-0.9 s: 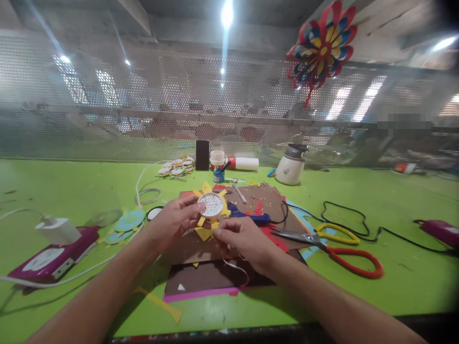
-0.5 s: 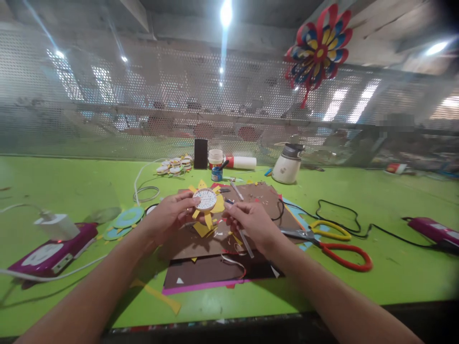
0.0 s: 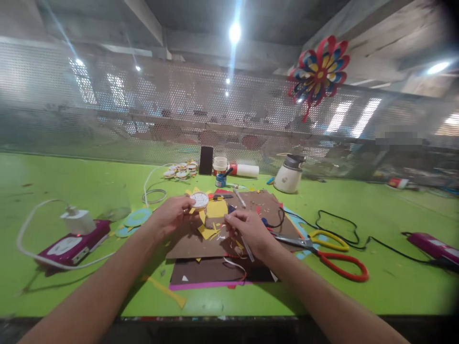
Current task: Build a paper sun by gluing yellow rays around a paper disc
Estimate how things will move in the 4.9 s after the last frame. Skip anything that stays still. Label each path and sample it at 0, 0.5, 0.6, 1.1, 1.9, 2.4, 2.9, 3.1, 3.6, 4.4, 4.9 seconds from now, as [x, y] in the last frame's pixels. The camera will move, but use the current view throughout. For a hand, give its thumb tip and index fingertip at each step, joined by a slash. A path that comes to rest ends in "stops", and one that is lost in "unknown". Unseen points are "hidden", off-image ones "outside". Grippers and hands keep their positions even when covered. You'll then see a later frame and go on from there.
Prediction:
paper sun with white disc and yellow rays: [199, 201] [197, 197] [199, 196] [202, 197] [225, 226] [225, 228] [224, 224] [211, 207] [177, 180] [182, 182] [184, 183]
large scissors with red and yellow handles: [316, 248] [316, 248] [317, 248] [315, 248] [243, 193] [236, 191] [238, 192] [248, 194] [237, 238] [233, 240] [236, 243]
left hand: [198, 202]/[199, 201] [199, 200]/[196, 195] [201, 200]/[198, 196] [203, 200]/[202, 197] [227, 229]/[233, 219] [228, 231]/[231, 221] [225, 224]/[227, 217] [211, 210]/[212, 206] [179, 182]/[178, 180] [185, 182]/[183, 178] [187, 183]/[186, 179]
right hand: [223, 215]/[227, 227] [307, 241]/[300, 237] [325, 253]/[311, 243] [329, 252]/[305, 238] [233, 207]/[230, 194] [227, 208]/[221, 193] [229, 206]/[225, 194] [236, 203]/[237, 198] [225, 239]/[229, 247] [220, 242]/[223, 246] [222, 244]/[223, 245]

